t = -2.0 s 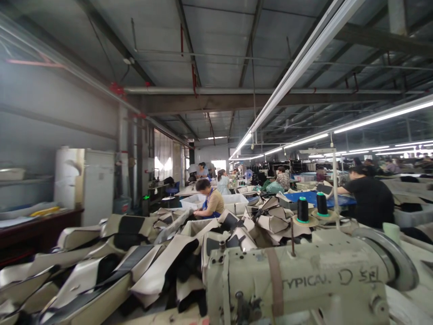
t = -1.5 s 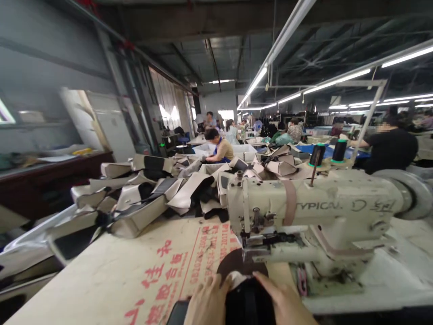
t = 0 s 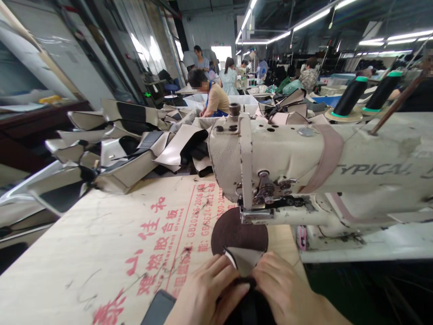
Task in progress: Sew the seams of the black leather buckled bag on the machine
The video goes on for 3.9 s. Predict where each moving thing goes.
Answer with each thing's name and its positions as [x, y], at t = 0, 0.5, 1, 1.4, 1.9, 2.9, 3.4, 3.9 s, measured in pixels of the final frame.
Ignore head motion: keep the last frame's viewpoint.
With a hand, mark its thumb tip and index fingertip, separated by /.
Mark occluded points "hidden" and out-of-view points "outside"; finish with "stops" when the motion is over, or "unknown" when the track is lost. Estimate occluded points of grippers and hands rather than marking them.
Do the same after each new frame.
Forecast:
black and beige leather buckled bag: [245, 302] [231, 315] outside outside outside [203, 248] [200, 243] [172, 250]
left hand: [245, 289]/[241, 296] [243, 264]/[229, 284] [233, 270]/[233, 278] [232, 284]/[248, 273] [226, 274]/[242, 252] unknown
right hand: [263, 287]/[254, 292] [253, 280]/[253, 279] [260, 280]/[250, 284] [259, 270]/[250, 270] [256, 260]/[250, 263] [236, 223]/[228, 232] [239, 221]/[235, 223] [240, 225]/[238, 227]

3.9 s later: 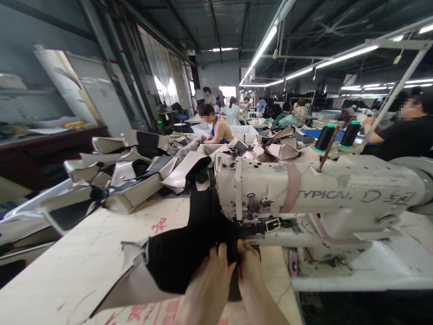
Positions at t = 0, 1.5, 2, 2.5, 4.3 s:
black and beige leather buckled bag: [179, 260] [188, 246] [182, 245] [180, 249] [176, 248]
left hand: [231, 265]/[225, 255] [229, 225]/[231, 241] stops
right hand: [237, 241]/[235, 244] [238, 233]/[233, 239] [237, 234]/[234, 240] [235, 234]/[232, 241] [376, 260]/[377, 239]

